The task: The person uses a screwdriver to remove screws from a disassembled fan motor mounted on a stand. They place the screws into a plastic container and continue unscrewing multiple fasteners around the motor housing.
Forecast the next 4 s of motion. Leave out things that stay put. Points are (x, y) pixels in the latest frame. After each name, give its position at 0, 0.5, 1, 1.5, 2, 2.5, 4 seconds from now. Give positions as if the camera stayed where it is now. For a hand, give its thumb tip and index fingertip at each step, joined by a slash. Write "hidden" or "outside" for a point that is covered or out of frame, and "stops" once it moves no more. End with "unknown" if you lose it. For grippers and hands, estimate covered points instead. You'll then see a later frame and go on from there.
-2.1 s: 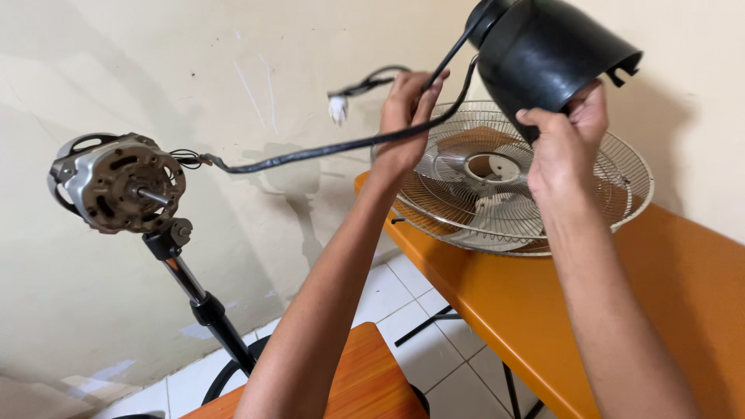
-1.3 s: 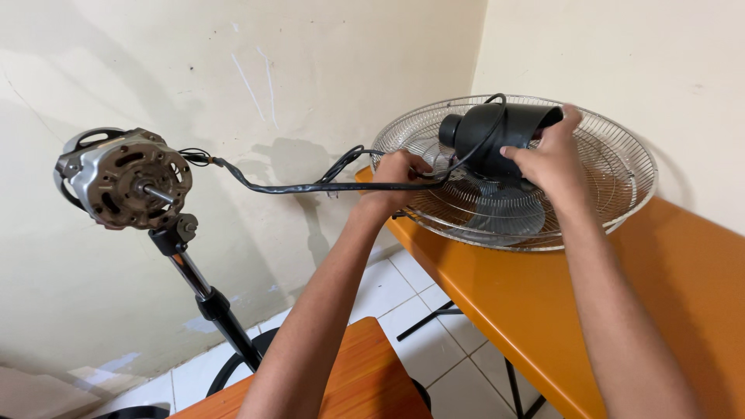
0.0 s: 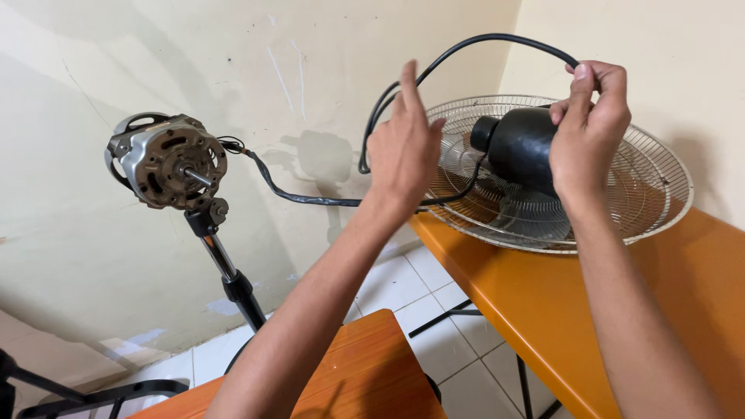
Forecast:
black power cord with white plug: (402, 88) (423, 75) (443, 142) (435, 147) (450, 161) stops
red and black screwdriver: hidden hidden hidden outside outside outside (105, 293)
left hand: (441, 119)/(412, 75) (440, 105)/(447, 83) (455, 177)/(474, 177) (405, 170)/(428, 161) (296, 270)/(301, 260) (288, 413)/(280, 403) (116, 281)/(135, 291)
right hand: (583, 74)/(574, 81) (633, 73)/(618, 94) (523, 135)/(518, 132) (451, 151)/(449, 129) (311, 241)/(294, 208) (326, 388)/(324, 379) (182, 341)/(176, 325)

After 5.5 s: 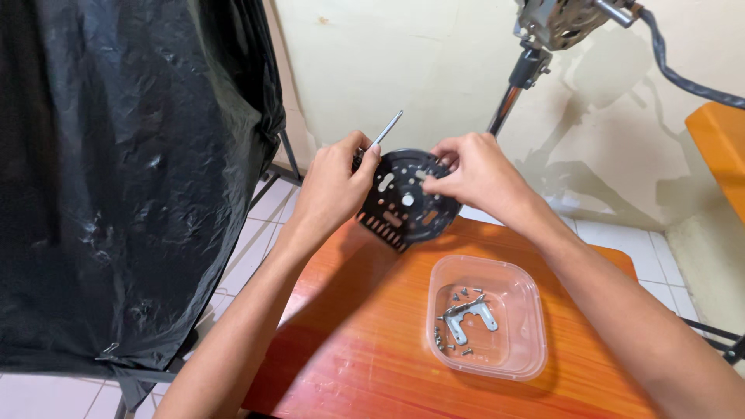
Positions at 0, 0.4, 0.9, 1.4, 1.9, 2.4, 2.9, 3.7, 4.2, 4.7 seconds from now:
red and black screwdriver: (367, 151) (467, 150) (550, 197) outside outside outside outside (541, 5) outside outside
black perforated round plate: (407, 200) (539, 168) (650, 276) outside outside outside outside hidden hidden hidden
metal fan motor: (563, 16) (563, 16) (563, 16) (563, 16) (563, 16) (563, 16) (563, 16) (563, 16) outside outside
left hand: (377, 146)/(368, 158) (482, 145)/(468, 154) (572, 200)/(555, 203) outside outside outside outside (526, 6)/outside outside outside
right hand: (432, 184)/(436, 164) (567, 144)/(559, 126) (659, 230)/(636, 218) outside outside outside outside (603, 15)/outside (595, 44)/(601, 18) (554, 53)/(558, 14)

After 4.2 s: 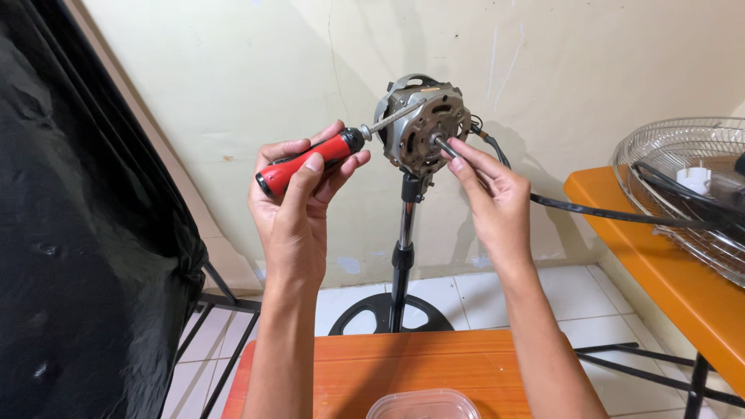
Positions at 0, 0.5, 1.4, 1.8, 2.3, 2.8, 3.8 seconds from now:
red and black screwdriver: (340, 147) (325, 161) (328, 162) (344, 164) (342, 144) (348, 144) (357, 153)
metal fan motor: (423, 126) (404, 131) (405, 131) (405, 131) (409, 123) stops
left hand: (313, 155)/(302, 146) (327, 162)/(308, 158) (330, 167)/(312, 163) (355, 171)/(329, 160) (342, 164)/(337, 151) (350, 166)/(330, 139) (361, 167)/(345, 167)
right hand: (454, 162)/(453, 139) (418, 184)/(410, 153) (414, 188)/(404, 153) (425, 192)/(402, 153) (468, 179)/(449, 125) (417, 198)/(403, 139) (414, 189)/(394, 152)

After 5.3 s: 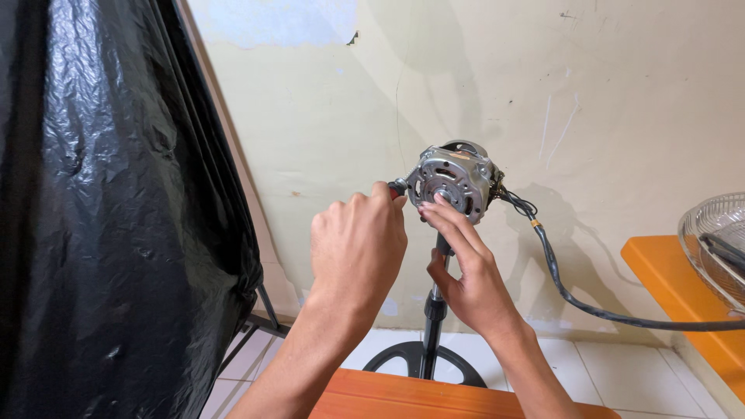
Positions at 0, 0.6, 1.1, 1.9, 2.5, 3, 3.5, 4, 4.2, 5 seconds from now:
red and black screwdriver: (395, 189) (389, 185) (388, 188) (406, 197) (399, 199) (408, 204) (417, 196) (432, 207) (454, 219) (463, 219)
left hand: (398, 196)/(382, 214) (399, 185)/(385, 212) (395, 185)/(377, 211) (409, 213)/(398, 214) (399, 222)/(360, 210) (404, 225)/(370, 212) (404, 211)/(410, 207) (440, 245)/(454, 210) (477, 267)/(477, 227) (491, 260)/(487, 224)
right hand: (436, 257)/(420, 211) (428, 257)/(421, 209) (424, 259)/(420, 209) (440, 232)/(440, 212) (445, 227)/(444, 211) (454, 226)/(452, 211) (440, 231)/(441, 201) (466, 219)/(462, 192) (468, 224)/(466, 193) (462, 240)/(474, 197)

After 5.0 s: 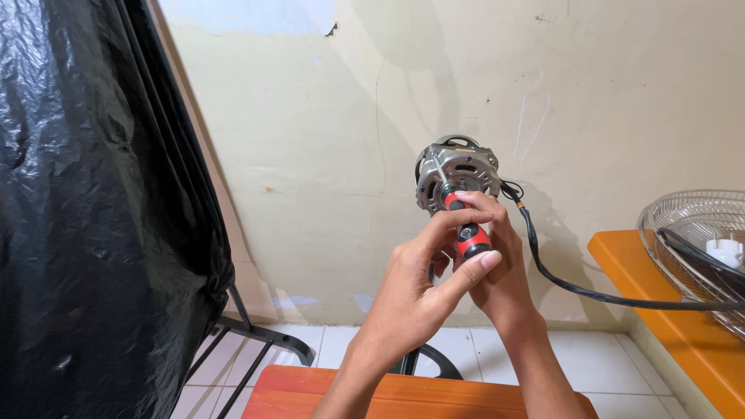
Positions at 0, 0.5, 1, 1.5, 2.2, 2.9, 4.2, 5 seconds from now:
red and black screwdriver: (460, 215) (462, 218) (473, 225) (544, 194) (556, 192) (551, 192) (543, 203) (545, 204)
left hand: (493, 257)/(487, 221) (481, 266)/(465, 212) (438, 145)/(444, 130) (451, 161)/(434, 163) (440, 168)/(440, 164) stops
right hand: (456, 236)/(469, 193) (456, 233)/(461, 199) (457, 225)/(462, 203) (546, 201)/(552, 175) (613, 185)/(608, 179) (586, 196)/(609, 160) (568, 224)/(568, 196) (565, 223)/(567, 192)

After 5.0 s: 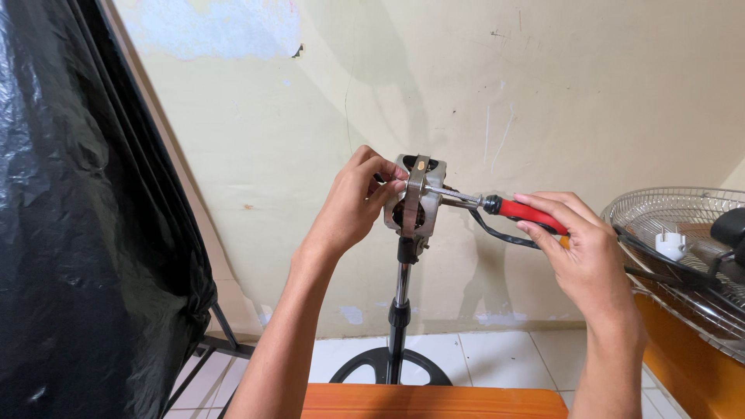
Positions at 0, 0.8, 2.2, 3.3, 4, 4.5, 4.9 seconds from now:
right hand: (520, 223)/(519, 194) (532, 207)/(530, 203) (519, 228)/(522, 192) (511, 224)/(510, 192) (503, 226)/(506, 193) (514, 217)/(511, 193) (509, 217)/(513, 191)

